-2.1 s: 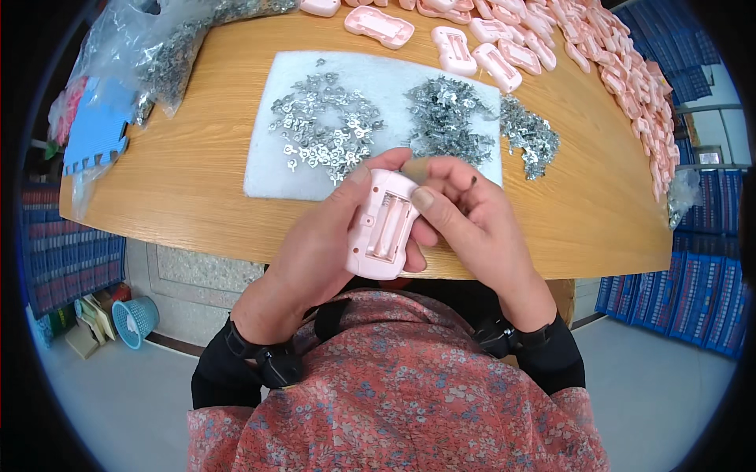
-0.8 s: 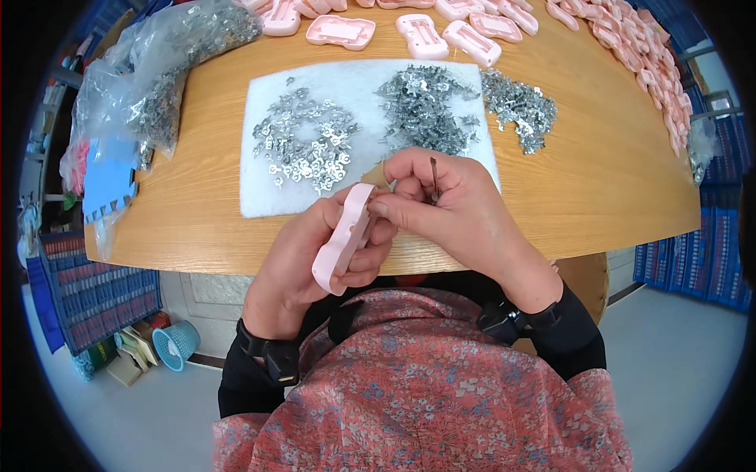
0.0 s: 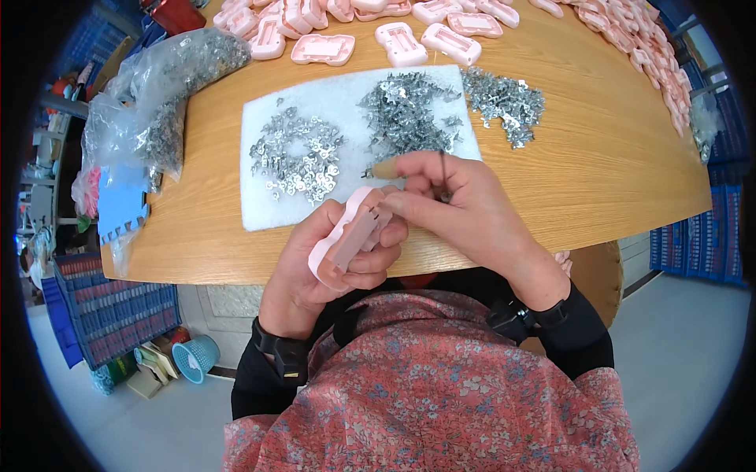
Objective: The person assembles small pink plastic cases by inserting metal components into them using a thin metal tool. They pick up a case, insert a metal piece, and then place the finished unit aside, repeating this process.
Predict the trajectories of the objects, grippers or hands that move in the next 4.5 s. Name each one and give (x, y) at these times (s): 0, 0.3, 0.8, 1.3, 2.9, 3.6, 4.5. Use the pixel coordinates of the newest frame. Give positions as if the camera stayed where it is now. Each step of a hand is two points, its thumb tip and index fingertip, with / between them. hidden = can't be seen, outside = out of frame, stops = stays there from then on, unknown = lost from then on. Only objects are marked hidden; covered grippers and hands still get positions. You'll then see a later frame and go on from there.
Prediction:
pink plastic case: (351, 237) (395, 195) (426, 265) (418, 249) (452, 200) (444, 216) (460, 232)
thin metal tool: (444, 172) (474, 222) hidden hidden (556, 190) (473, 245) (542, 194)
small metal contact: hidden hidden hidden (506, 163) (495, 184) (457, 191) hidden
left hand: (344, 206)/(391, 197) (366, 178)/(374, 150) (444, 238)/(461, 226) (423, 215)/(450, 217) (449, 147)/(483, 158) (426, 156)/(472, 174) (448, 210)/(463, 191)
right hand: (390, 198)/(390, 183) (422, 238)/(425, 194) (476, 239)/(473, 210) (517, 163)/(518, 153) (512, 191)/(506, 186) (474, 218)/(479, 208) (493, 194)/(483, 179)

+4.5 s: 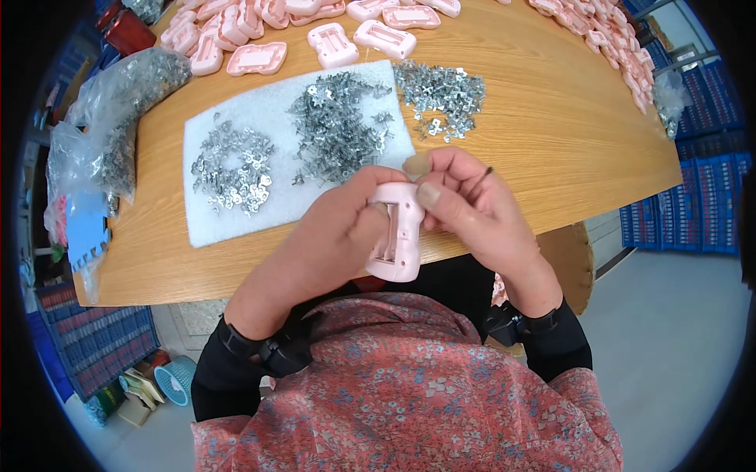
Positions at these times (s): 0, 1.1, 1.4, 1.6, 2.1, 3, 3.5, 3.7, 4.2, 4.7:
pink plastic case: (395, 231) (344, 203) (333, 184) (335, 190) (420, 236) hidden hidden hidden hidden hidden
pink plastic case: (385, 39) (385, 39) (385, 39) (385, 39) (385, 39) (394, 28) (397, 23) outside (239, 71) (292, 202)
thin metal tool: (478, 183) (439, 211) (384, 284) (457, 215) hidden hidden hidden hidden hidden (432, 180)
left hand: (381, 209)/(398, 188) (348, 167)/(390, 169) (341, 145)/(377, 144) (341, 157)/(402, 153) (431, 209)/(469, 245) (373, 51)/(397, 31) (382, 37)/(400, 6) (381, 6)/outside (239, 45)/(270, 28) (313, 200)/(328, 150)
right hand: (423, 189)/(414, 174) (395, 209)/(392, 194) (369, 243)/(359, 218) (393, 214)/(403, 181) (455, 224)/(440, 204) (552, 256)/(551, 248) (552, 242)/(549, 232) (544, 233)/(542, 222) (401, 185)/(402, 171) (382, 180)/(390, 167)

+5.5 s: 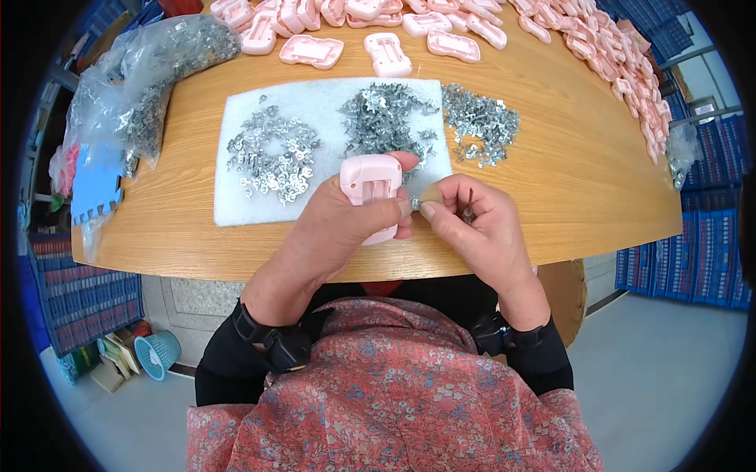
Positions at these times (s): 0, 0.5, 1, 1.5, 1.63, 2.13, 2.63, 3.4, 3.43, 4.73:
pink plastic case: (371, 198) (376, 212) (385, 231) (393, 238) (402, 241) (403, 244) (379, 234) (273, 251) (268, 251) (267, 197)
thin metal tool: (469, 204) (464, 213) (434, 225) (461, 198) (475, 195) (486, 201) (463, 203) (435, 203) (421, 203) (384, 185)
small metal spring contact: (415, 204) (421, 211) (399, 205) (403, 213) (410, 216) hidden hidden hidden hidden hidden
left hand: (408, 201)/(412, 167) (405, 204)/(416, 181) (368, 173)/(421, 207) (382, 178)/(426, 193) (388, 191)/(412, 188) (392, 214)/(410, 199) (386, 201)/(417, 212) (276, 209)/(332, 198) (272, 211)/(325, 197) (311, 192)/(311, 154)
right hand: (427, 212)/(432, 207) (427, 211)/(432, 211) (409, 214)/(421, 202) (420, 210)/(414, 194) (423, 205)/(415, 195) (429, 207)/(423, 192) (408, 215)/(410, 206) (397, 200)/(397, 184) (390, 199)/(390, 184) (340, 194)/(350, 184)

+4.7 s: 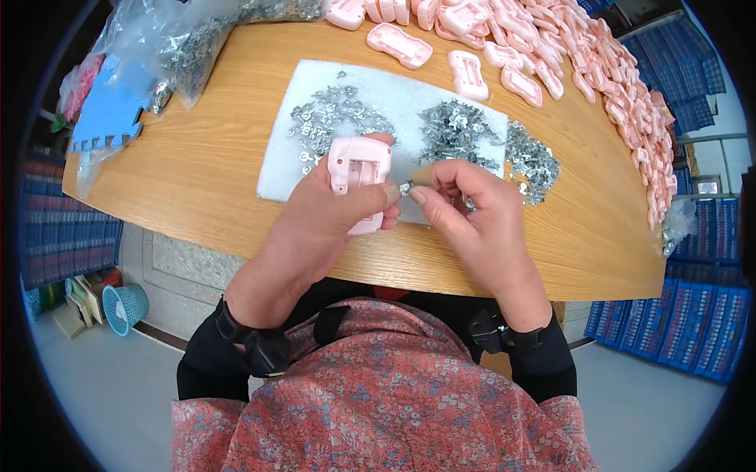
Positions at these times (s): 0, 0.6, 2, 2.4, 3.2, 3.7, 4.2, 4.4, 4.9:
pink plastic case: (359, 184) (386, 212) (375, 221) (378, 231) (436, 286) (468, 336) (453, 259) (453, 241) (487, 202)
thin metal tool: (465, 203) (446, 212) (488, 199) (475, 197) (517, 251) (512, 286) (518, 272) (520, 266) (525, 251)
small metal contact: hidden hidden hidden hidden hidden hidden (518, 189) (510, 189) (503, 236)
left hand: (393, 190)/(389, 149) (373, 166)/(415, 170) (385, 185)/(418, 199) (387, 196)/(421, 212) (447, 244)/(476, 283) (474, 347)/(510, 320) (449, 274)/(479, 207) (453, 261)/(476, 195) (502, 229)/(505, 174)
right hand: (418, 200)/(431, 193) (418, 197)/(429, 190) (429, 206)/(425, 180) (421, 213)/(422, 205) (476, 259)/(465, 250) (482, 295)/(468, 291) (521, 206)/(525, 205) (514, 196)/(520, 198) (513, 242)/(520, 238)

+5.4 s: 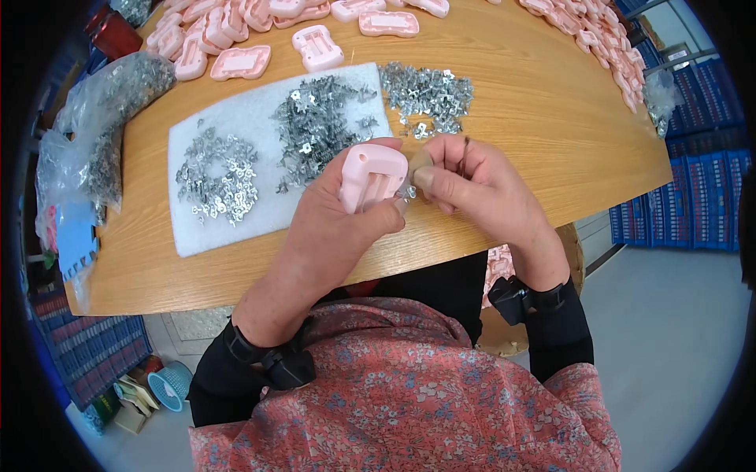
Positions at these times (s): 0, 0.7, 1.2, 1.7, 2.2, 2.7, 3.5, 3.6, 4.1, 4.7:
pink plastic case: (372, 181) (367, 202) (377, 210) (382, 218) (385, 222) (388, 231) (381, 221) stops
thin metal tool: (463, 157) (435, 178) (415, 190) (418, 195) (410, 202) (449, 199) (427, 164) (428, 163) (399, 193) (394, 198)
small metal contact: (409, 192) (387, 173) (388, 183) (389, 192) hidden hidden (386, 195) stops
left hand: (397, 206)/(390, 149) (348, 159)/(384, 155) (364, 170)/(394, 166) (374, 182)/(401, 178) (378, 187)/(402, 181) (379, 189)/(403, 182) (364, 183)/(392, 172) stops
right hand: (419, 182)/(424, 183) (401, 189)/(410, 180) (411, 196)/(417, 183) (411, 204)/(422, 195) (411, 206)/(426, 195) (405, 200)/(421, 192) (418, 189)/(420, 181) (421, 187)/(424, 180) (416, 211)/(417, 195) (415, 215)/(407, 200)

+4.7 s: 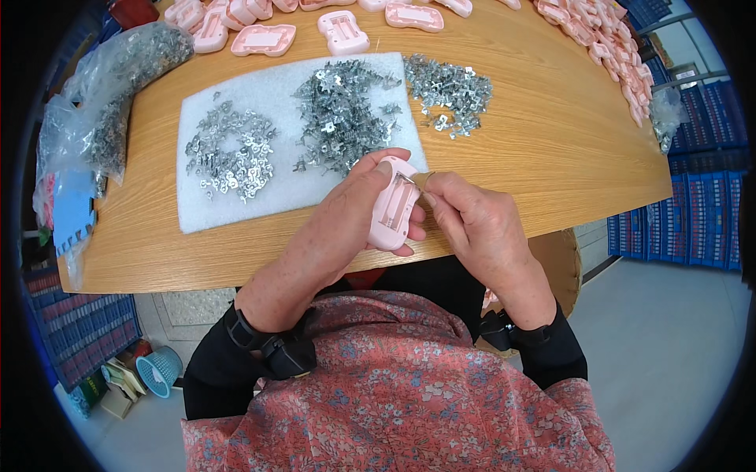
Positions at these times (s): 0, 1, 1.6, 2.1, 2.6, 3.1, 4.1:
pink plastic case: (393, 203) (396, 202) (414, 216) (366, 190) (367, 184) (387, 203) hidden
thin metal tool: (413, 184) (432, 179) (453, 162) (457, 169) (401, 205) (485, 172) hidden
left hand: (383, 162)/(407, 160) (383, 163)/(404, 159) (400, 190)/(418, 160) (369, 148)/(408, 152) (381, 150)/(401, 146) (399, 169)/(445, 170) (358, 32)/(327, 14)
right hand: (433, 203)/(427, 187) (444, 196)/(443, 178) (431, 186)/(433, 181) (436, 183)/(429, 169) (403, 210)/(410, 195) (448, 191)/(448, 166) (567, 222)/(555, 228)

